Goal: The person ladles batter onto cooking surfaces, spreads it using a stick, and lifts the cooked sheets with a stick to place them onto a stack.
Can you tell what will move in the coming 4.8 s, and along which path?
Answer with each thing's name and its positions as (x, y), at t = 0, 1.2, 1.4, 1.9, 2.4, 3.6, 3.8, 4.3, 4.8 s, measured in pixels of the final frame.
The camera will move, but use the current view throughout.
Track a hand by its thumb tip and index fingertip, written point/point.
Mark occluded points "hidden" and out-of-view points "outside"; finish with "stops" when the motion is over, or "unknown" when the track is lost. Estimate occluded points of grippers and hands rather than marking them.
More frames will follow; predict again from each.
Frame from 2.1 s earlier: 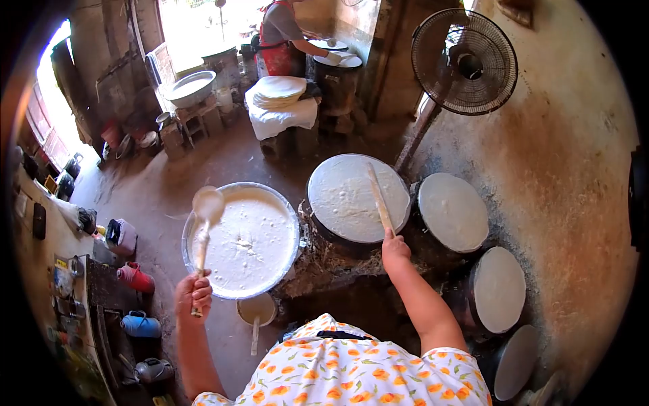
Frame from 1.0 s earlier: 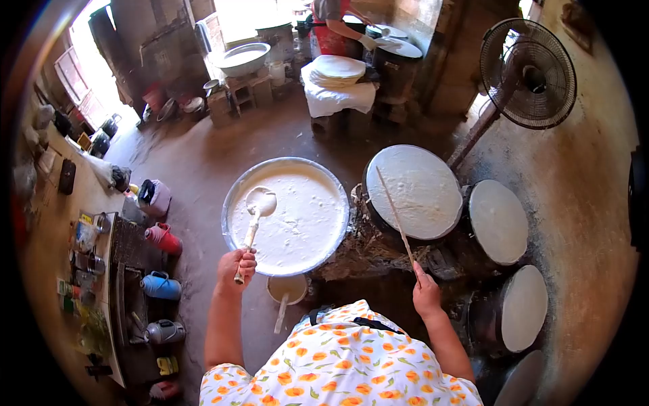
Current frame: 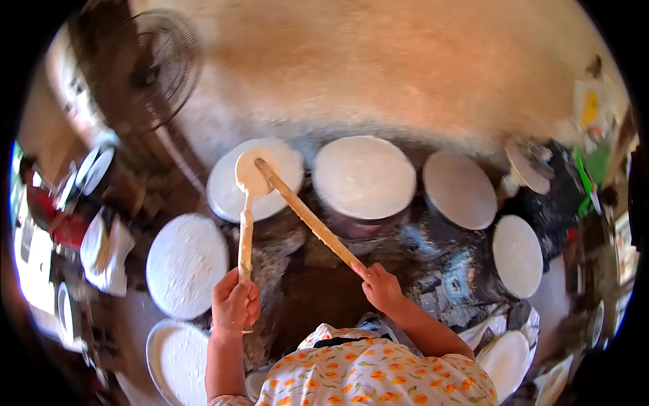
metal ladle with wooden handle: (247, 228) (483, 161) (493, 135) (470, 143) (458, 134) (441, 130) (439, 132) (444, 134) (450, 155)
flat wooden spreading stick: (312, 220) (488, 223) (486, 223) (480, 187) (469, 179) (471, 183) (458, 187) (465, 193) (469, 196)
left hand: (248, 281)/(251, 281) (457, 170)/(465, 160) (469, 150)/(476, 138) (453, 159)/(457, 154) (442, 147)/(447, 150) (430, 149)/(436, 153) (430, 151)/(434, 155) (435, 153)/(440, 159) (441, 173)/(445, 178)
right hand: (367, 283)/(354, 263) (471, 272)/(481, 256) (467, 271)/(478, 256) (474, 220)/(480, 205) (465, 217)/(467, 203) (475, 225)/(474, 211) (479, 227)/(474, 214) (486, 229)/(481, 216) (484, 221)/(480, 208)

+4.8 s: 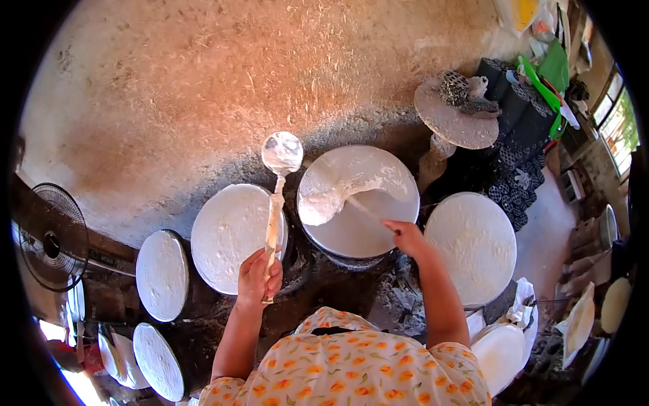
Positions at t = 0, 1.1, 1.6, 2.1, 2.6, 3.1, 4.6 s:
metal ladle with wooden handle: (275, 211) (120, 283) (115, 283) (145, 271) (200, 235) (229, 236) (271, 247)
flat wooden spreading stick: (365, 211) (358, 277) (345, 271) (350, 271) (385, 253) (411, 213) (386, 256)
left hand: (263, 253)/(278, 250) (201, 276)/(215, 274) (197, 280)/(211, 278) (218, 272)/(234, 271) (234, 264)/(249, 262) (236, 270)/(251, 268) (290, 242)/(291, 249)
right hand: (398, 237)/(387, 221) (360, 333)/(361, 314) (345, 326)/(346, 310) (366, 332)/(360, 316) (394, 311)/(390, 295) (411, 272)/(413, 250) (401, 306)/(396, 280)

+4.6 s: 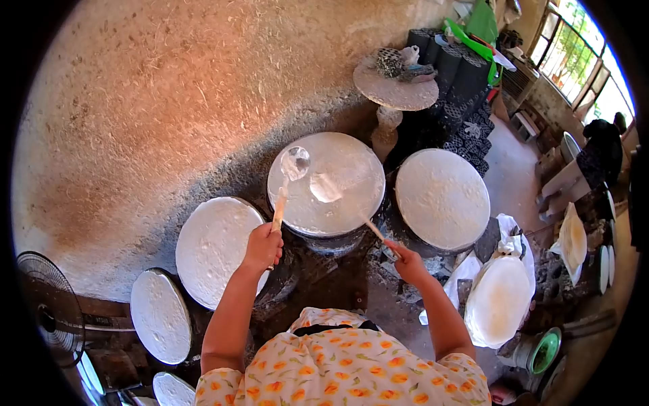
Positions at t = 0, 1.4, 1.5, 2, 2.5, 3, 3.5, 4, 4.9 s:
metal ladle with wooden handle: (281, 203) (135, 280) (116, 327) outside outside outside stops
flat wooden spreading stick: (369, 223) (371, 215) (329, 223) (223, 308) (170, 328) (215, 340) (322, 261) (325, 294) (351, 303)
round thin white cooked sheet: (221, 253) (221, 253) (221, 253) (221, 253) (221, 253) (221, 253) (221, 253) (224, 253) (203, 286)
left hand: (278, 233)/(280, 239) (148, 338)/(156, 319) (141, 378)/(143, 357) outside outside outside (228, 356)/(228, 355) (267, 268)/(256, 266) (190, 301)/(183, 288)
right hand: (398, 265)/(386, 243) (381, 255)/(375, 233) (363, 263)/(348, 244) (282, 320)/(260, 314) (200, 337)/(191, 329) (264, 352)/(240, 345) (357, 288)/(342, 264) (384, 319)/(368, 304) (381, 360)/(380, 340)

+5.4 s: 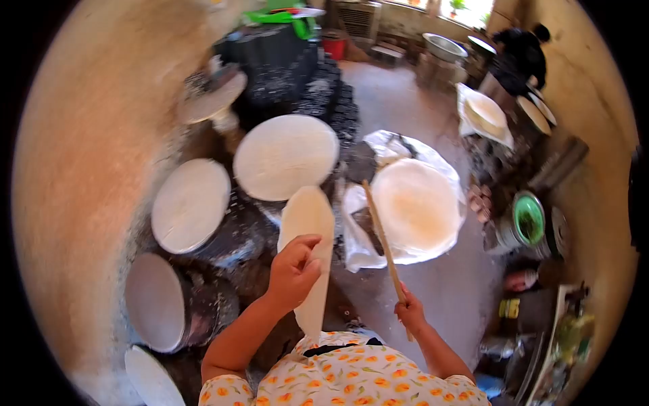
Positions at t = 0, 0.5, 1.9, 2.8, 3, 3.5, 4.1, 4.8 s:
flat wooden spreading stick: (387, 256) (464, 297) (215, 386) outside outside outside outside outside
round thin white cooked sheet: (307, 254) (420, 195) hidden hidden hidden hidden hidden hidden
left hand: (317, 263)/(312, 265) (381, 201)/(381, 201) outside outside outside unknown
right hand: (398, 306)/(399, 284) (447, 334)/(459, 318) (268, 370)/(249, 376) outside outside outside outside outside

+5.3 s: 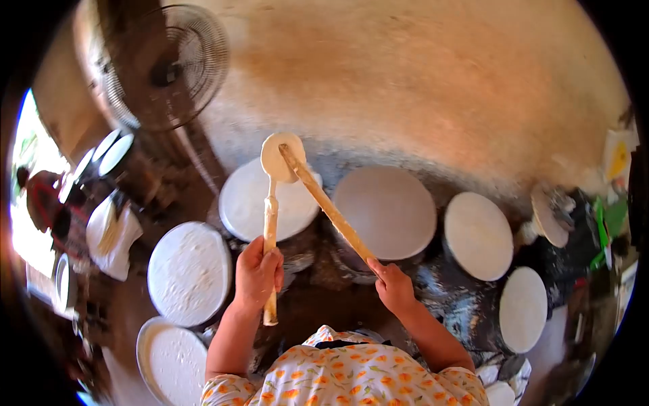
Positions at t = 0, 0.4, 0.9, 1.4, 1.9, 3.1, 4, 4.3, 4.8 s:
metal ladle with wooden handle: (271, 223) (406, 203) (399, 153) (381, 154) (361, 154) (346, 168) (354, 195) (354, 206) (335, 214)
flat wooden spreading stick: (331, 210) (430, 228) (426, 233) (407, 202) (400, 202) (376, 217) (393, 211) (400, 236) (380, 253)
left hand: (277, 250)/(276, 258) (398, 226)/(398, 230) (375, 176)/(380, 161) (368, 176)/(370, 181) (347, 175)/(357, 179) (332, 191)/(342, 194) (339, 219)/(347, 218) (338, 233)/(346, 233) (316, 238)/(328, 238)
right hand: (381, 279)/(371, 261) (441, 290)/(442, 269) (424, 303)/(430, 283) (409, 251)/(412, 232) (402, 250)/(404, 231) (417, 253)/(408, 239) (430, 246)/(419, 235) (447, 262)/(437, 252) (417, 305)/(412, 289)

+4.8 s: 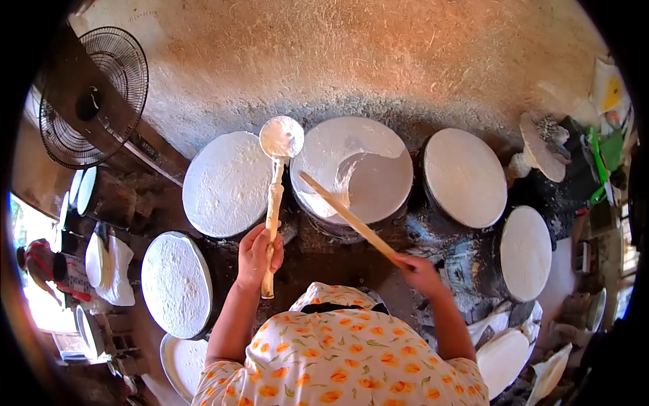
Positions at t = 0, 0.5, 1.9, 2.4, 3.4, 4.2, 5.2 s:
metal ladle with wooden handle: (275, 203) (238, 220) (276, 204) (272, 210) (277, 211) (276, 218) (310, 234)
flat wooden spreading stick: (352, 220) (343, 228) (406, 199) (408, 167) (375, 182) (372, 195) (352, 218)
left hand: (266, 231)/(280, 226) (230, 248)/(245, 244) (269, 234)/(281, 231) (264, 241)/(277, 235) (266, 238)/(281, 234) (266, 244)/(277, 251) (308, 248)/(311, 256)
right hand: (404, 271)/(396, 255) (364, 288)/(356, 269) (428, 249)/(422, 234) (421, 220)/(420, 199) (398, 223)/(391, 202) (403, 242)/(394, 218) (374, 280)/(369, 257)

